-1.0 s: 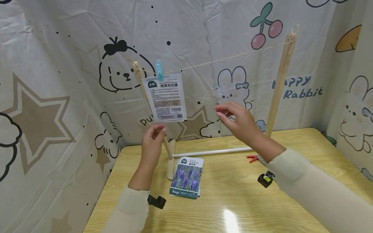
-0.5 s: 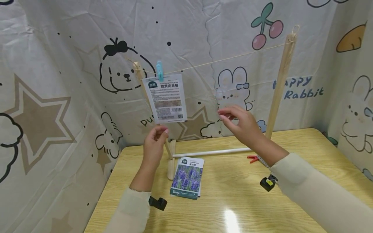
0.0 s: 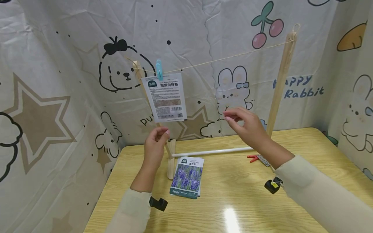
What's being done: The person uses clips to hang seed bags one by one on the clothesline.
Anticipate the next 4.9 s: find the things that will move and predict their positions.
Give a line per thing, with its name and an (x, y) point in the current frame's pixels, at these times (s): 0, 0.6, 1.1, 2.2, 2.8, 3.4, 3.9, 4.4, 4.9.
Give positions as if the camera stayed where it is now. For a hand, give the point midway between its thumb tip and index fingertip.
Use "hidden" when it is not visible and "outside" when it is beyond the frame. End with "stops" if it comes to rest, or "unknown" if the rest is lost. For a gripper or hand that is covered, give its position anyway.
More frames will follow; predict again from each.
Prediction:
left hand: (169, 130) (170, 132) (171, 136) (172, 140) (173, 144) (175, 150) (176, 152) (177, 155) (179, 158)
right hand: (223, 117) (227, 120) (230, 123) (233, 130) (236, 135) (238, 139) (239, 142) (242, 146) (244, 149)

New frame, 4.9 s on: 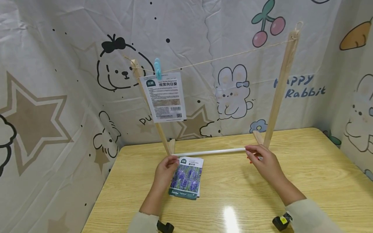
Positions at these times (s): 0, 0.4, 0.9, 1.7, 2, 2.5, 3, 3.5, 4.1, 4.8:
left hand: (178, 159) (179, 160) (180, 163) (183, 167) (185, 170) (186, 171) (186, 171) (185, 170) (185, 173) (182, 171)
right hand: (244, 149) (245, 152) (247, 154) (254, 153) (257, 154) (258, 157) (259, 158) stops

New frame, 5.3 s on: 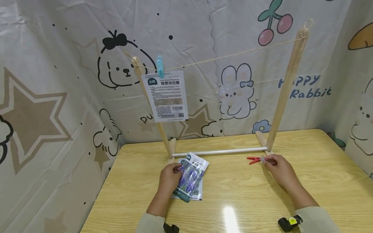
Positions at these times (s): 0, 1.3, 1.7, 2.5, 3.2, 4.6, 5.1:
lavender seed packet: (191, 177) (191, 176) (191, 175) (192, 174) (195, 173) (199, 170) (198, 167)
right hand: (261, 160) (261, 157) (261, 155) (260, 153) stops

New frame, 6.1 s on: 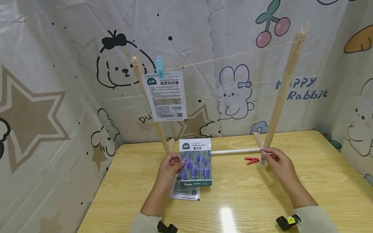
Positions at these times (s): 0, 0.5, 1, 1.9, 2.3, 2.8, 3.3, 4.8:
lavender seed packet: (195, 162) (196, 159) (195, 157) (194, 153) (195, 150) (196, 148) (197, 145) (196, 139)
gray clothespin: (263, 158) (262, 157) (262, 156) (262, 155) (261, 155) (262, 153) (263, 151) (263, 146)
left hand: (183, 158) (183, 155) (182, 153) (181, 150) (182, 147) (183, 145) (183, 142) (182, 136)
right hand: (260, 150) (259, 150) (260, 148) (259, 146) (258, 146) (259, 145) (259, 144) (260, 139)

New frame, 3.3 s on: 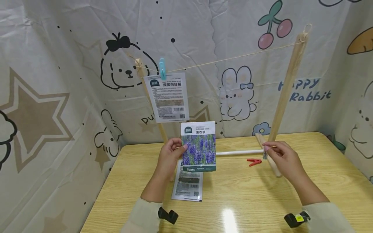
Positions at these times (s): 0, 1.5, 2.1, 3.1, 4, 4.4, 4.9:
lavender seed packet: (199, 146) (198, 140) (200, 137) (202, 133) (204, 130) (203, 128) (203, 124)
gray clothespin: (265, 153) (265, 147) (266, 144) (266, 140) (268, 136) (269, 134) (269, 130)
left hand: (185, 143) (184, 137) (186, 134) (187, 130) (188, 126) (188, 125) (187, 122)
right hand: (262, 145) (263, 140) (263, 137) (262, 133) (265, 129) (266, 127) (265, 125)

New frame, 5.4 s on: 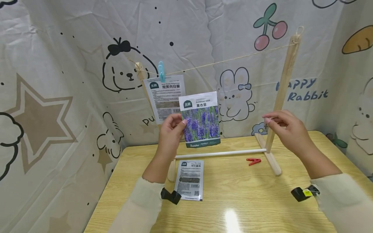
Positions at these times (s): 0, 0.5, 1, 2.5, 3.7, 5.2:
lavender seed packet: (200, 120) (198, 116) (198, 113) (199, 104) (204, 101) (206, 99)
gray clothespin: (266, 125) (266, 122) (263, 118) (259, 108) (249, 96) (235, 72)
left hand: (185, 119) (184, 116) (183, 113) (183, 104) (187, 101) (190, 100)
right hand: (262, 119) (262, 116) (258, 113) (254, 104) (246, 90) (236, 66)

